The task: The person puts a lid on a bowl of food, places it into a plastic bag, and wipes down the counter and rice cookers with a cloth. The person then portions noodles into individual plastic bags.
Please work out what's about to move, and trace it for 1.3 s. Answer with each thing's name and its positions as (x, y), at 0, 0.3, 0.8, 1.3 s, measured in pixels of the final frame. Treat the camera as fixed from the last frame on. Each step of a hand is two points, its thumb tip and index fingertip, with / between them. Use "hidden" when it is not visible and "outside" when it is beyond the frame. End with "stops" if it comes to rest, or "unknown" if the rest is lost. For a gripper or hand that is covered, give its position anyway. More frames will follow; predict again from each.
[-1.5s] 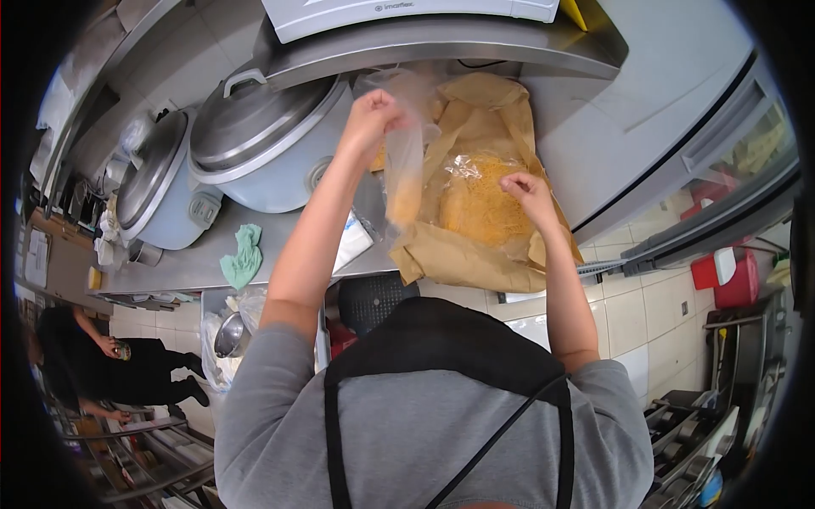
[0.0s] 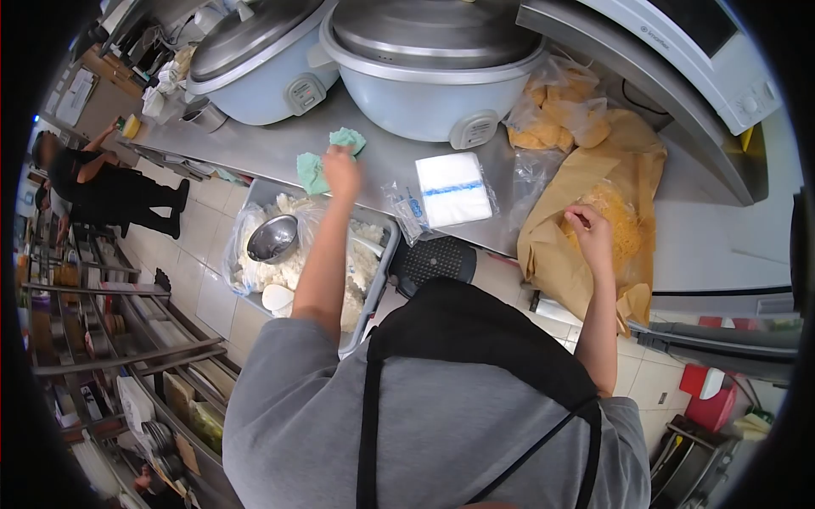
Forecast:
gray tub of rice: (309, 261) (309, 261) (303, 266) (292, 272)
left hand: (359, 166)/(356, 153) (448, 199)/(447, 191) (385, 276)/(379, 266) (285, 401)/(285, 401)
right hand: (571, 215)/(570, 211) (546, 213)/(545, 208) (468, 212)/(470, 214) (313, 184)/(306, 169)

